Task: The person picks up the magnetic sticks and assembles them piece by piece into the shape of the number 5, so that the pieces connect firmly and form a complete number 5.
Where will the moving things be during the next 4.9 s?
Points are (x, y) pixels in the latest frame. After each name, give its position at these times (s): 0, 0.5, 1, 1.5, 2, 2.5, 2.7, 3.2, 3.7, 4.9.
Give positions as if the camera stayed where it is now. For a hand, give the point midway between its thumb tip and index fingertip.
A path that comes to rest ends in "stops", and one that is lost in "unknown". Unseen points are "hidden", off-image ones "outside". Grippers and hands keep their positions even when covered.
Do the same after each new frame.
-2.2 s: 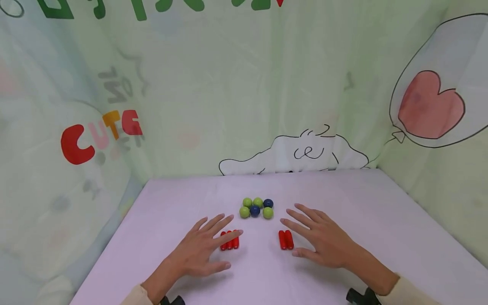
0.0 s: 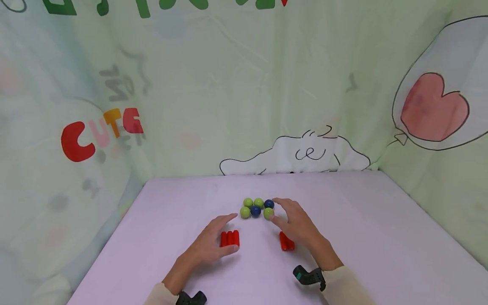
right hand: (283, 209) (279, 208) (277, 210) (278, 213) (277, 214) (278, 215) (278, 215) (277, 214) (277, 214) (274, 219)

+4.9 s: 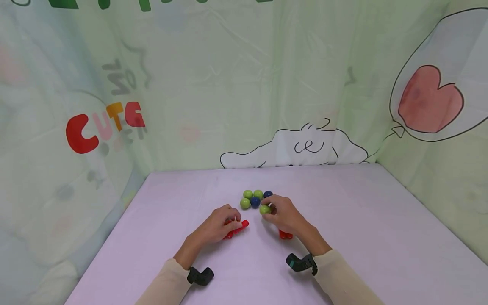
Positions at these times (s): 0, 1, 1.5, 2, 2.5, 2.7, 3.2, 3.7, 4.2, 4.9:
green magnetic ball: (265, 209) (264, 213) (263, 218) (264, 222) stops
red magnetic stick: (241, 226) (250, 229) (249, 228) (249, 227) (250, 225) (251, 224) stops
left hand: (252, 224) (260, 228) (259, 228) (258, 226) (260, 225) (260, 224) (262, 224) (263, 223) (262, 222) (258, 207)
right hand: (274, 209) (272, 213) (271, 218) (272, 222) (274, 223) stops

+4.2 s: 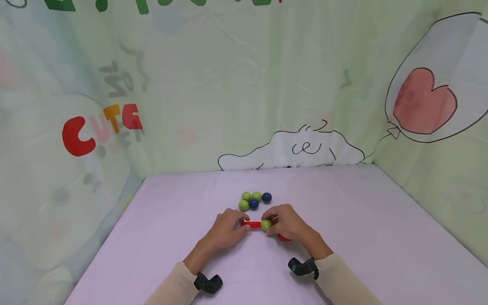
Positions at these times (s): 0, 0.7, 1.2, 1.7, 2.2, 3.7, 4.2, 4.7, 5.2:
green magnetic ball: (243, 205) (243, 205) (243, 205) (244, 205) (243, 205) (239, 212) (240, 218) stops
left hand: (261, 224) (256, 209) (256, 201) (259, 202) (258, 204) (252, 210) (253, 215) (254, 219) (254, 219)

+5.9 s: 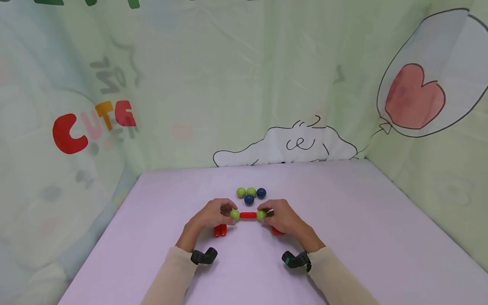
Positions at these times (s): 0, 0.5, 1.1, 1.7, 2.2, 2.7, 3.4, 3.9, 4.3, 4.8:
red magnetic stick: (223, 230) (223, 230) (223, 227) (227, 223) (231, 222) (233, 225) (235, 227) stops
left hand: (248, 216) (239, 224) (235, 229) (238, 225) (243, 224) (245, 222) (249, 222) (248, 215) stops
right hand: (270, 215) (271, 216) (271, 215) (270, 215) (270, 215) (271, 215) (271, 214) (271, 214) (272, 205) (272, 193)

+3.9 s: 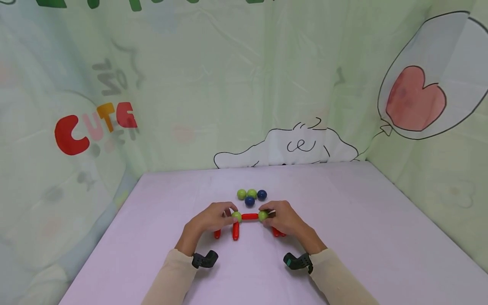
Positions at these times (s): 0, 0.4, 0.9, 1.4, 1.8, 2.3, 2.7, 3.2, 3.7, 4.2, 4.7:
blue magnetic ball: (262, 195) (262, 195) (262, 195) (262, 194) (263, 197) (263, 196) (262, 197) (263, 198) (263, 204) (250, 221) (243, 233)
right hand: (271, 216) (272, 207) (272, 195) (273, 191) (270, 195) (269, 195) (270, 195) (271, 195) (270, 202) (257, 220) (250, 234)

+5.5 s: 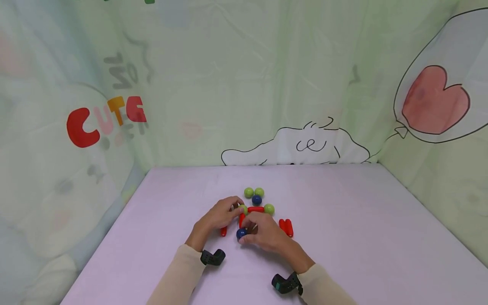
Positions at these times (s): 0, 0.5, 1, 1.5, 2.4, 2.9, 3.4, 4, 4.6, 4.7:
red magnetic stick: (283, 226) (283, 226) (283, 226) (283, 226) (279, 228) (275, 225) (263, 228) (254, 232) stops
right hand: (252, 234) (258, 224) (278, 211) (287, 218) (288, 228) (284, 226) (271, 230) (263, 235) (268, 214) (269, 210)

